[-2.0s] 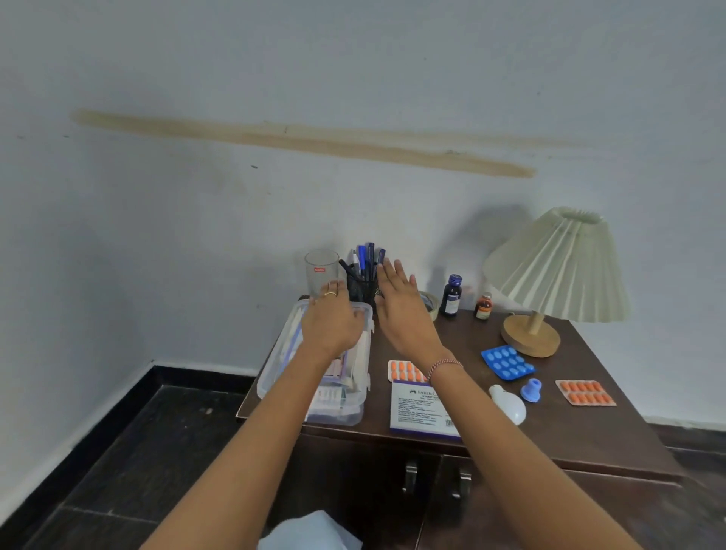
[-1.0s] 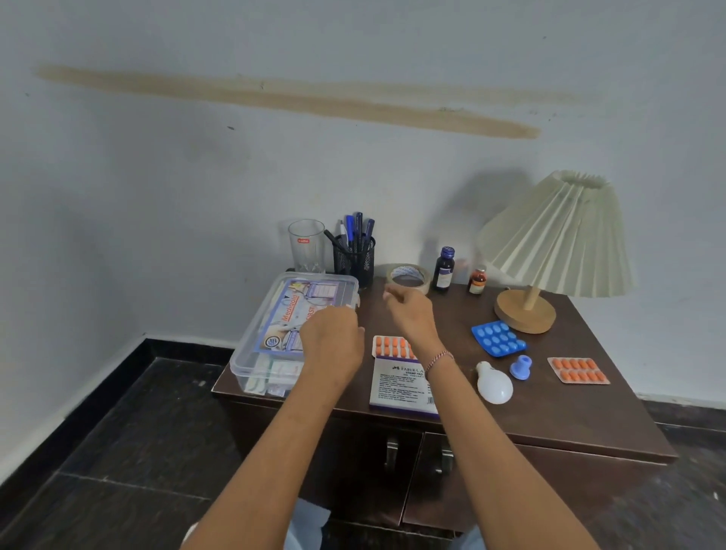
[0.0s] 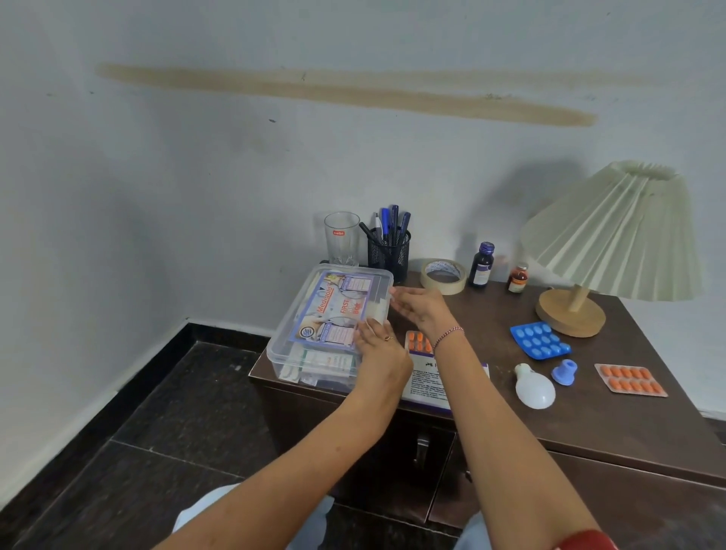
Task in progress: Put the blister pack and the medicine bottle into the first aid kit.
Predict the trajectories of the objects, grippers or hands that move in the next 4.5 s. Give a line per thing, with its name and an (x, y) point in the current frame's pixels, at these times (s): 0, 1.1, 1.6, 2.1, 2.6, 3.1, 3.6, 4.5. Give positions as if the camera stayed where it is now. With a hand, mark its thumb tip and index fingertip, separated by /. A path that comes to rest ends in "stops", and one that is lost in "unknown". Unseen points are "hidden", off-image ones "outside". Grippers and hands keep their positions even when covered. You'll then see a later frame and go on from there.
left hand: (378, 342)/(379, 309) (378, 336)/(375, 303) (352, 267)/(356, 248) (299, 233)/(299, 221) (261, 223)/(263, 215) (249, 225)/(253, 216) (256, 261)/(269, 252) (301, 308)/(295, 301)
right hand: (388, 295)/(387, 295) (392, 280)/(394, 270) (342, 292)/(332, 291) (275, 361)/(279, 344) (277, 355)/(279, 342) (246, 342)/(253, 329) (253, 341)/(254, 332) (268, 343)/(265, 332)

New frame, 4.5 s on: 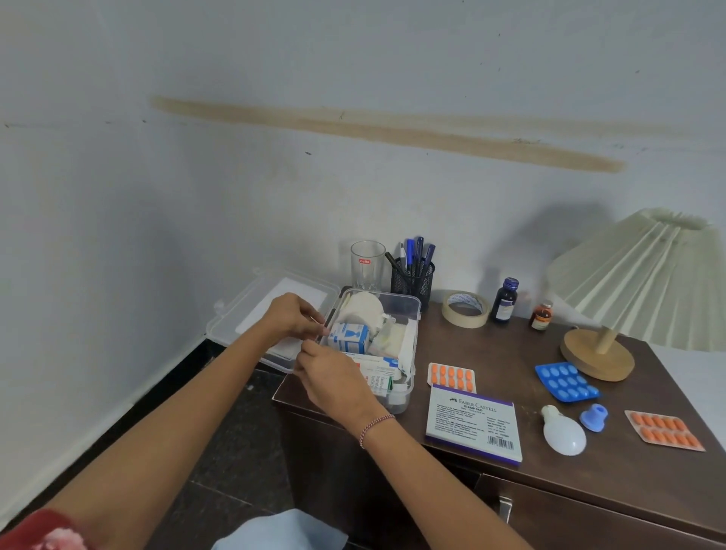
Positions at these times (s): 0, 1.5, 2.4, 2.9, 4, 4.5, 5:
clear plastic first aid box with hinged lid: (366, 346) (385, 356) stops
orange pill blister pack: (451, 378) (451, 378) (476, 383) (479, 381) (435, 320) (409, 338) (410, 343)
left hand: (328, 333)/(322, 326) (348, 320)/(346, 311) (463, 374)/(465, 366) (468, 371)/(470, 361) (425, 313)/(413, 305) (390, 310)/(389, 314) (398, 307)/(398, 318)
right hand: (297, 367)/(294, 356) (447, 315)/(440, 306) (473, 381)/(477, 369) (479, 376)/(482, 363) (453, 320)/(449, 312) (433, 318)/(430, 315) (432, 320)/(430, 317)

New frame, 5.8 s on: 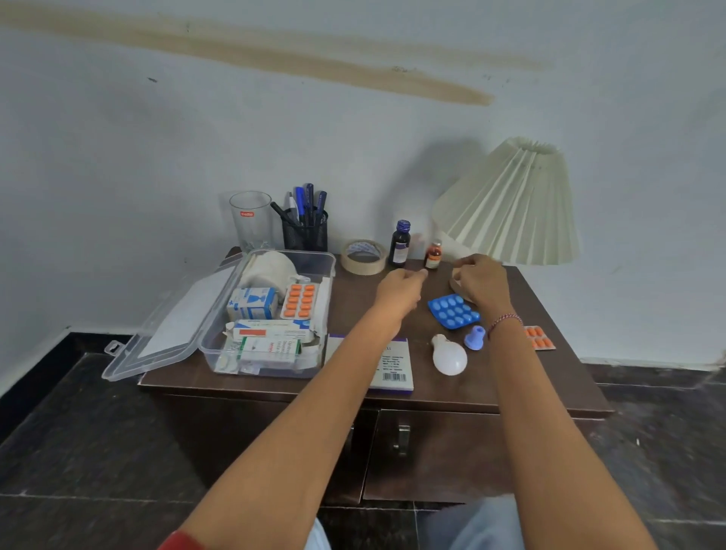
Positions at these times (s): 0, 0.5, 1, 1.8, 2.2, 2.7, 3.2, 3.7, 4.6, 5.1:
blue pill blister pack: (453, 311) (453, 311) (447, 310) (433, 286) (395, 272) (334, 263) (295, 281) (296, 297) (301, 302) (301, 302)
left hand: (424, 270)/(420, 278) (440, 276)/(424, 287) (434, 288)/(422, 292) (412, 273)/(410, 274) (373, 256)/(383, 255) (311, 238)/(317, 246) (268, 239)/(265, 252) (280, 241)/(274, 266) (436, 264)/(437, 277) (495, 281)/(502, 296)
right hand: (465, 267)/(462, 264) (496, 302)/(492, 302) (476, 316)/(471, 306) (461, 295)/(454, 286) (422, 269)/(415, 269) (367, 260)/(358, 260) (335, 273)/(320, 279) (334, 277)/(333, 280) (436, 266)/(433, 282) (512, 290)/(500, 292)

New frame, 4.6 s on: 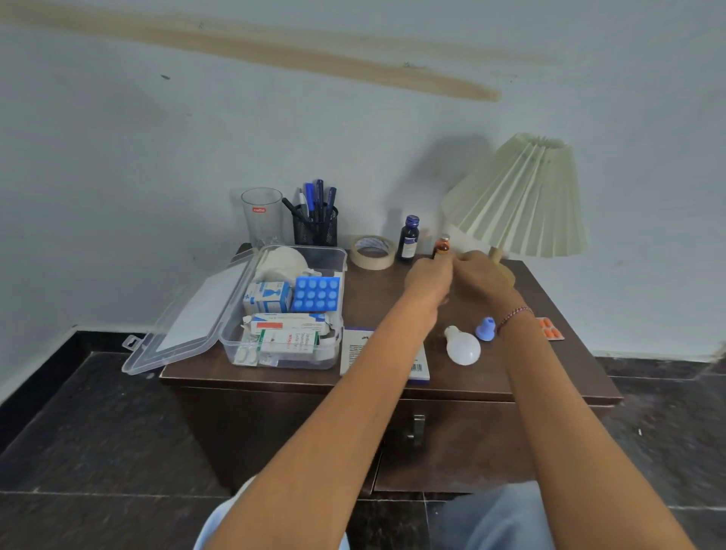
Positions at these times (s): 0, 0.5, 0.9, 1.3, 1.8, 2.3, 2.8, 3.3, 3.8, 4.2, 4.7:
orange pill blister pack: (547, 329) (547, 329) (547, 329) (554, 333) (554, 334) (561, 304) (512, 283) (445, 272) (354, 269) (321, 265) (313, 286)
left hand: (449, 257)/(449, 270) (507, 273)/(514, 288) (541, 293)/(528, 309) (543, 303)/(527, 313) (551, 315)/(541, 328) (533, 297)/(540, 302) (487, 281)/(481, 279) (423, 252)/(419, 254) (325, 245)/(331, 257) (288, 240)/(289, 250) (288, 253)/(288, 264)
right hand: (448, 259)/(446, 275) (522, 282)/(510, 285) (565, 307)/(558, 309) (562, 307)/(563, 301) (563, 322)/(556, 310) (572, 300)/(572, 286) (522, 269)/(537, 262) (464, 267)/(468, 260) (381, 260)/(374, 252) (351, 250)/(341, 245) (327, 263)/(309, 263)

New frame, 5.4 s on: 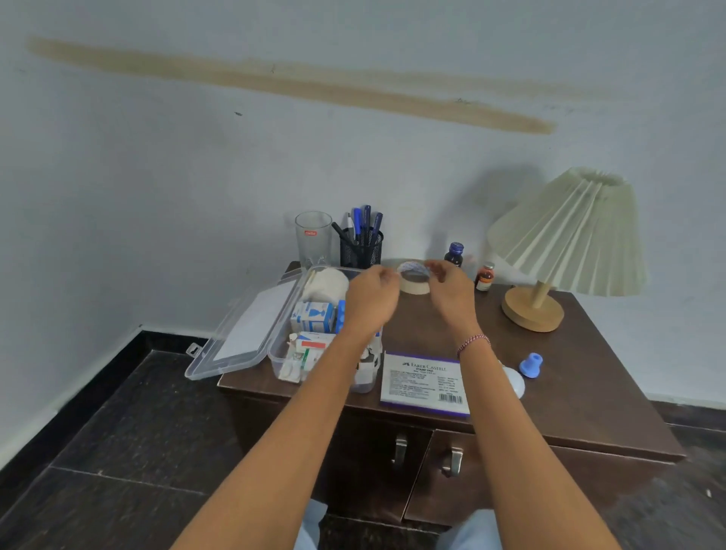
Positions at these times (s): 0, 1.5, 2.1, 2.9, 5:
dark medicine bottle with blue cap: (454, 259) (442, 266) (385, 259) (358, 281) (359, 281)
left hand: (394, 272)/(399, 276) (435, 287)/(450, 267) (374, 276)/(382, 253) (353, 274)/(359, 272) (481, 252)/(490, 275)
right hand: (436, 279)/(429, 262) (452, 277)/(449, 257) (389, 265)/(397, 246) (371, 287)/(360, 271) unknown

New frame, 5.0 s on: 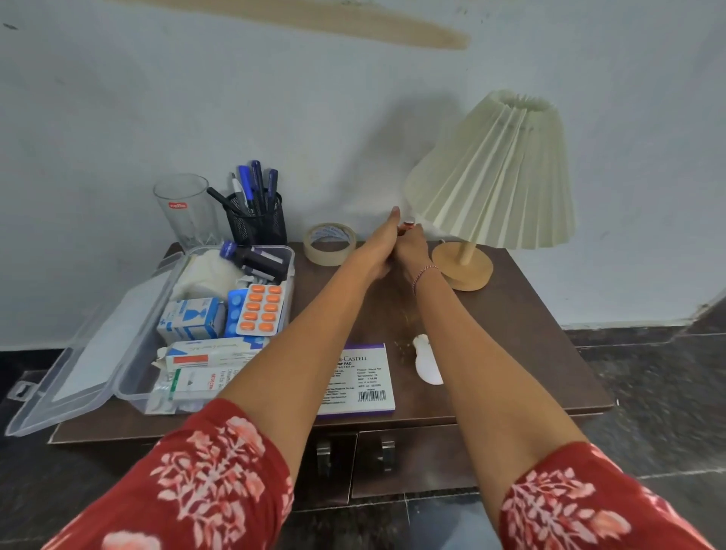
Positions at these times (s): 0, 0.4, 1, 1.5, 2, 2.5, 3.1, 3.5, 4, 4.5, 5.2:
clear plastic first aid box with hinged lid: (213, 327) (213, 327) (213, 327) (213, 327) (213, 327) (213, 327) (213, 327) (213, 327) (213, 327) (213, 327) (232, 326)
orange pill blister pack: (261, 310) (261, 310) (261, 310) (261, 310) (261, 310) (261, 310) (247, 309) stops
dark medicine bottle with blue cap: (255, 262) (255, 262) (255, 262) (255, 262) (255, 262) (255, 262) (255, 262) (259, 261) (255, 268) (275, 267) (275, 267)
small amber medicine bottle with orange label: (405, 231) (390, 229) (326, 255) (264, 309) (266, 347) (267, 366) (266, 360) (266, 360) (266, 360) (266, 360) hidden
left hand: (400, 207)/(414, 232) (379, 213)/(397, 227) (305, 255)/(310, 249) (252, 300)/(246, 300) (253, 321)/(246, 328) (253, 339)/(251, 342) (238, 320)/(238, 325) (226, 264)/(235, 250) (222, 271)/(234, 259) (57, 314)/(72, 307) outside

